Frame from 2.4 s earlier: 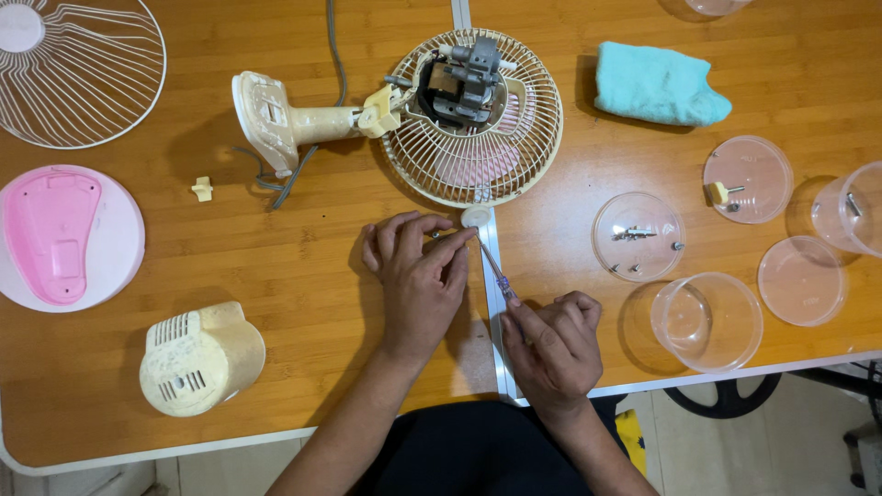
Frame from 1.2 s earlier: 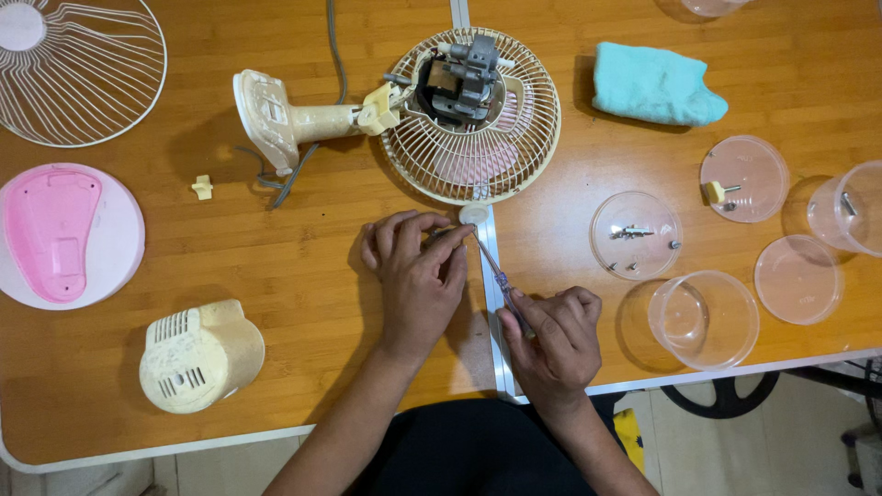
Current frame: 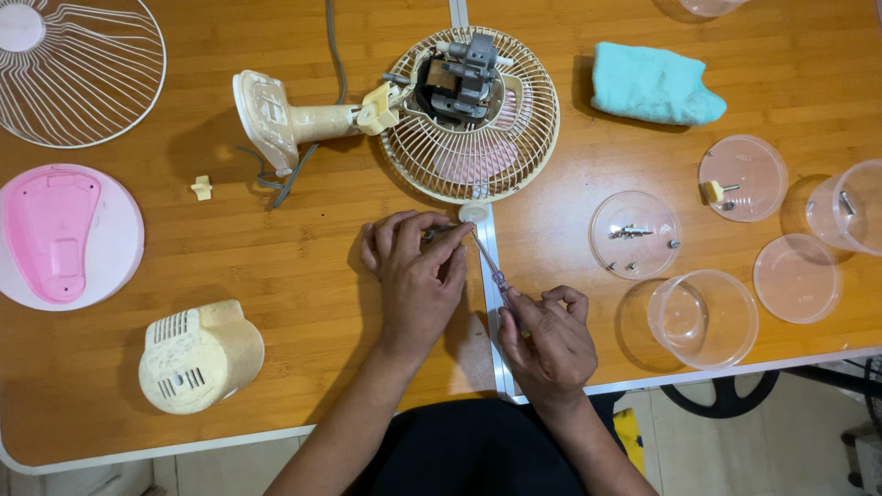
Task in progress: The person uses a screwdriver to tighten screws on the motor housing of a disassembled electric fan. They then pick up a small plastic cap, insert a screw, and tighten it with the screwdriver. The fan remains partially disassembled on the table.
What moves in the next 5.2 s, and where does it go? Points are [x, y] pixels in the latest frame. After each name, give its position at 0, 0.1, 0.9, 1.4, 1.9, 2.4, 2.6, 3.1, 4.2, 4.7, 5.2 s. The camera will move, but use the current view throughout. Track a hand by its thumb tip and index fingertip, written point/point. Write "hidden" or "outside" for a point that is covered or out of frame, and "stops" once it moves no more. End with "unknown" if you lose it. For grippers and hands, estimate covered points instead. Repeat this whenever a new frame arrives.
purple-handled screwdriver: [499, 278] [499, 277] [498, 278] [512, 278] [526, 268] stops
left hand: [467, 252]/[470, 233] [466, 252]/[471, 233] [468, 250]/[468, 229] [466, 247]/[452, 223] stops
right hand: [505, 304]/[513, 289] [504, 303]/[514, 287] [499, 302]/[511, 291] [517, 300]/[526, 291] [548, 290]/[545, 272] [557, 290]/[551, 274] [558, 289]/[551, 271] [538, 292]/[548, 266] [546, 286]/[545, 266] [537, 287]/[550, 267] [539, 277]/[551, 269]

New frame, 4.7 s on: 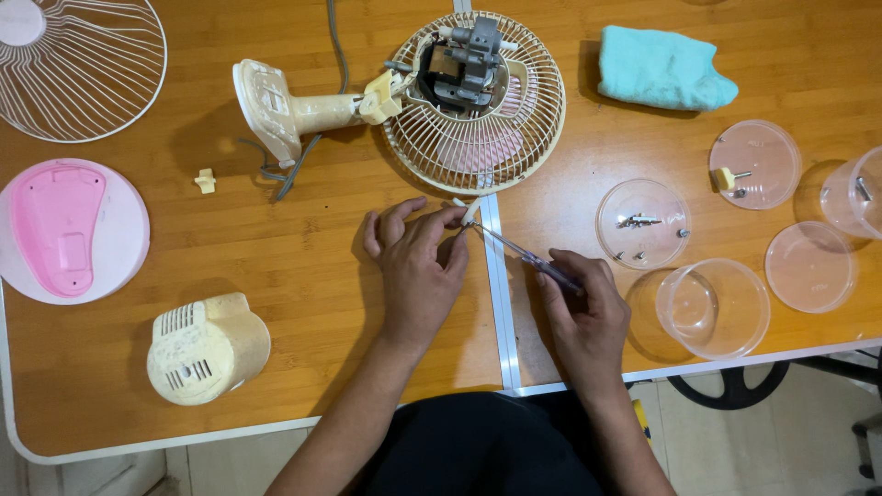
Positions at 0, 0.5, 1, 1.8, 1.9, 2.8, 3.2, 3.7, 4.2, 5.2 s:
right hand: [542, 277]/[555, 256] [544, 267]/[556, 258] [530, 280]/[547, 258] [529, 275]/[540, 259] [531, 273]/[541, 257] [522, 285]/[544, 260] [527, 274]/[537, 268] [532, 272]/[542, 262] [528, 272]/[537, 268] [527, 272]/[536, 268]

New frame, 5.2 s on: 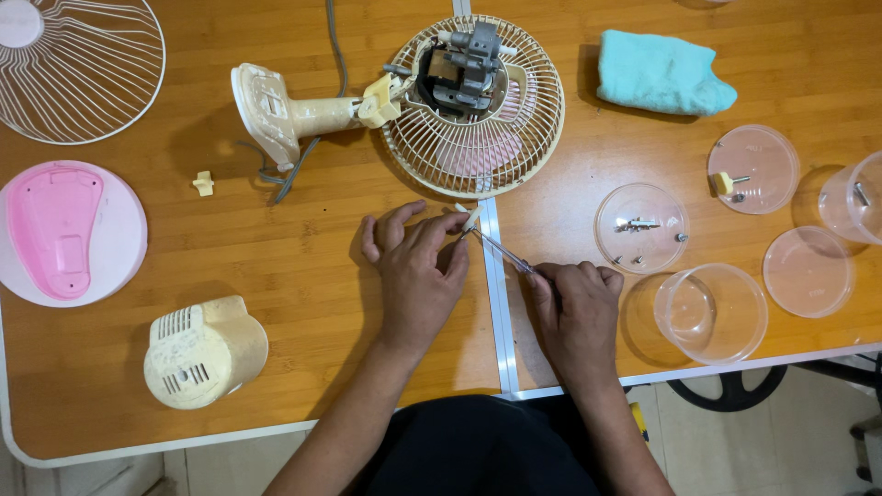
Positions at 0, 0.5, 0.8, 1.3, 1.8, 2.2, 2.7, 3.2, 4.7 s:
purple-handled screwdriver: [521, 263] [521, 263] [520, 265] [520, 264] [521, 265] [523, 266] [531, 275] [526, 280] [520, 290]
white plastic cap-like gear with metal link: [470, 219] [470, 219] [471, 221] [469, 220] [470, 220] [468, 221] [470, 233] [467, 236] [463, 243]
left hand: [471, 242]/[465, 220] [469, 242]/[464, 220] [471, 243]/[465, 221] [469, 243]/[464, 221] [471, 245]/[462, 223] [471, 236]/[461, 227] [469, 249]/[461, 247] [467, 253]/[455, 253] [458, 252]/[448, 255]
right hand: [527, 276]/[536, 272] [524, 280]/[538, 266] [524, 281]/[533, 269] [525, 279]/[539, 269] [519, 284]/[536, 264] [525, 279]/[533, 264] [539, 285]/[548, 272] [527, 293]/[538, 275] [515, 300]/[531, 291]

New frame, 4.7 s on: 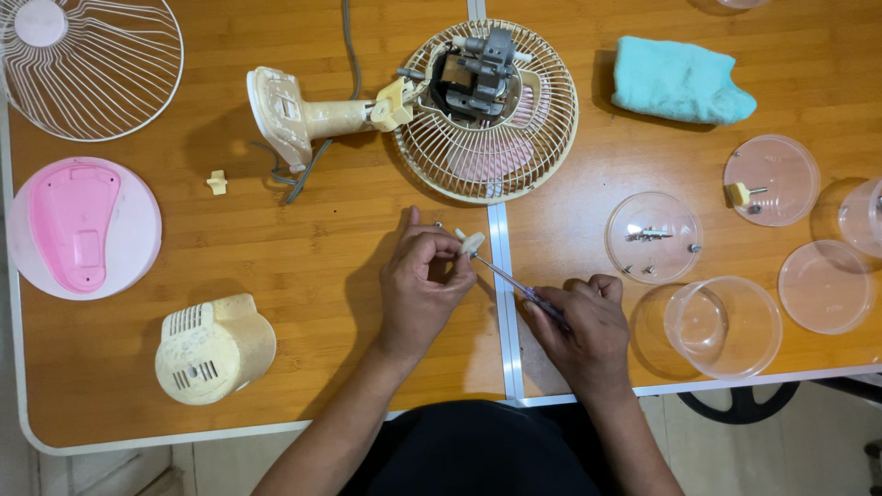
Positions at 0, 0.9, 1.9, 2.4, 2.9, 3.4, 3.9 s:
purple-handled screwdriver: [528, 292] [529, 291] [548, 294] [559, 296] hidden hidden hidden
white plastic cap-like gear with metal link: [471, 244] [470, 239] [508, 275] [516, 270] [518, 274] [526, 275] [513, 274]
left hand: [467, 253]/[456, 255] [462, 248]/[455, 248] [494, 281]/[500, 267] [484, 277]/[473, 266] [487, 278]/[479, 270] [487, 281]/[488, 276] [487, 286]/[484, 274]
right hand: [522, 302]/[539, 293] [527, 301]/[544, 296] [512, 293]/[524, 270] [522, 278]/[535, 274] [521, 287]/[536, 279] [536, 284]/[542, 275] [518, 289]/[527, 275]

